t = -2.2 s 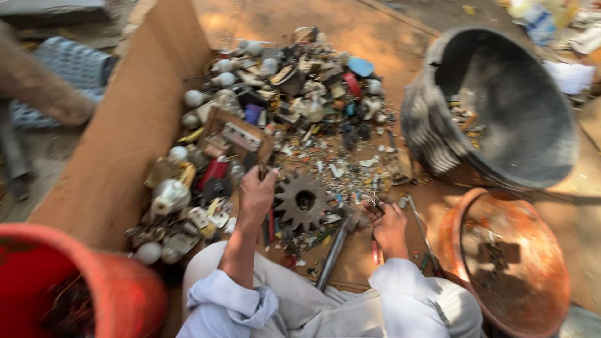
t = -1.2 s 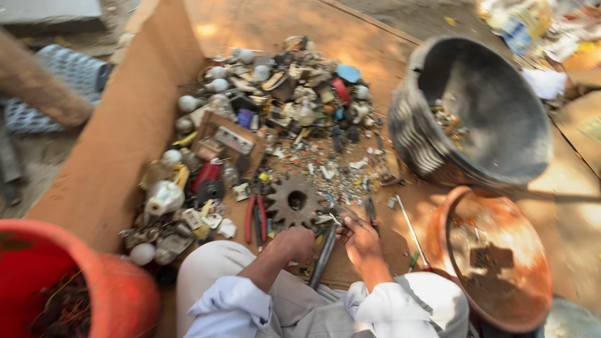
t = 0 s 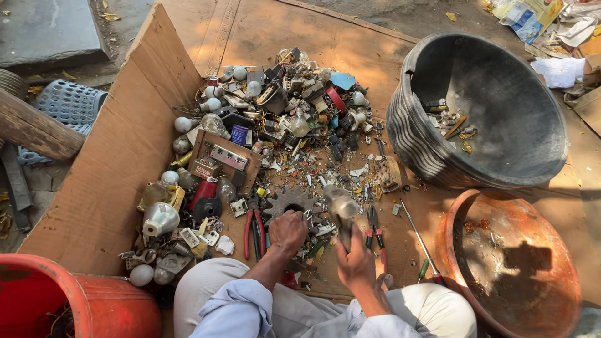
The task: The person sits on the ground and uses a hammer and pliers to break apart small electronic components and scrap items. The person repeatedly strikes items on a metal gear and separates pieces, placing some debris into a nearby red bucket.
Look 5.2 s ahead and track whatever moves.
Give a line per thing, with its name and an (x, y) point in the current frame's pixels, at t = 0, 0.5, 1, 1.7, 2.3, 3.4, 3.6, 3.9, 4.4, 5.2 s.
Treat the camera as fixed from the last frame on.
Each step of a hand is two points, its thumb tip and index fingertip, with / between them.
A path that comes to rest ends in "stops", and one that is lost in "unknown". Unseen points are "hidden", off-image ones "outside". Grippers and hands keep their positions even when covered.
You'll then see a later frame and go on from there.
metal-handled hammer: (345, 225) (339, 222) (339, 223) (332, 225) (342, 255) (325, 276) stops
small metal electrical component: (307, 215) (306, 211) (306, 213) (305, 211) (307, 209) (327, 240) (302, 205) (283, 212) (299, 206) (307, 215)
left hand: (305, 216)/(300, 221) (309, 217)/(300, 222) (306, 217)/(300, 221) (306, 215)/(300, 222) (307, 209)/(305, 207) (322, 234)/(322, 242) (299, 202)/(302, 207) (284, 204)/(286, 200) (305, 207)/(306, 209) (307, 218)/(303, 223)
right hand: (335, 241)/(350, 222) (333, 238)/(348, 218) (333, 237)/(340, 224) (329, 240)/(340, 217) (335, 261)/(336, 258) (336, 241)/(334, 251) (318, 283)/(312, 290) (351, 225)/(351, 231) (358, 213)/(360, 216) (329, 251)/(342, 245)

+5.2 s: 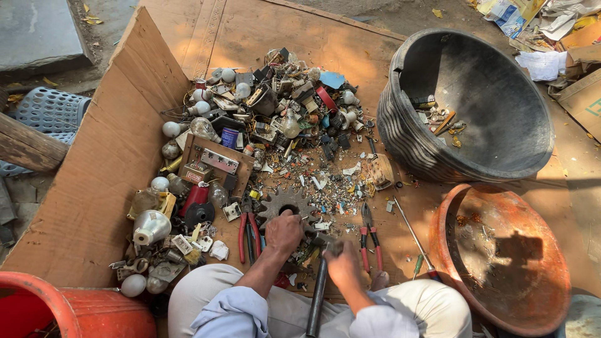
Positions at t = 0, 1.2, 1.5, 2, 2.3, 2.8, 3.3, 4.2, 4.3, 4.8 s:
metal-handled hammer: (322, 274) (338, 230) (324, 230) (328, 237) (338, 237) (336, 253) (326, 257) stops
small metal electrical component: (301, 217) (301, 214) hidden hidden hidden (305, 223) (323, 233) (325, 238) (326, 234) (355, 232)
left hand: (302, 220)/(298, 225) (296, 220)/(295, 225) (296, 219)/(295, 222) (295, 221)/(295, 224) (293, 225)/(293, 229) (307, 226)/(303, 223) (321, 240)/(316, 239) (322, 241)/(323, 245) (329, 248)/(327, 247) (268, 212)/(275, 212)
right hand: (325, 252)/(338, 246) (334, 244)/(339, 232) (321, 237)/(331, 221) (323, 246)/(335, 228) (326, 243)/(338, 229) (330, 243)/(331, 246) (325, 235)/(321, 243) (331, 241)/(322, 240) (333, 236)/(323, 238) (355, 230)/(351, 221)

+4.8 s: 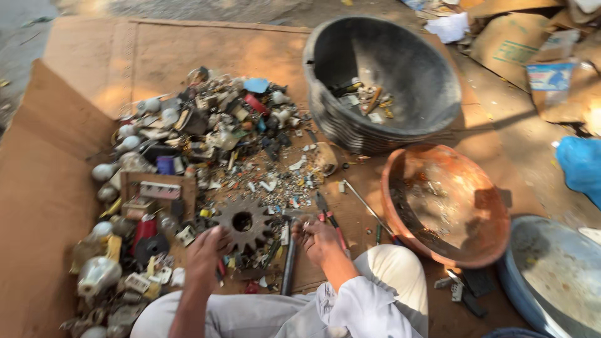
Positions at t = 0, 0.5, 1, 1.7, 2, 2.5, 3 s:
left hand: (214, 232)/(224, 230) (221, 236)/(217, 236) (206, 243)/(204, 242) (211, 243)/(211, 241) (210, 240)/(211, 240) (227, 237)/(227, 233) (231, 241)/(235, 241)
right hand: (306, 223)/(300, 216) (294, 214)/(292, 208) (326, 175)/(325, 171) (337, 174)/(345, 164) (309, 174)/(308, 173) (281, 191)/(275, 195) (295, 230)/(297, 224)

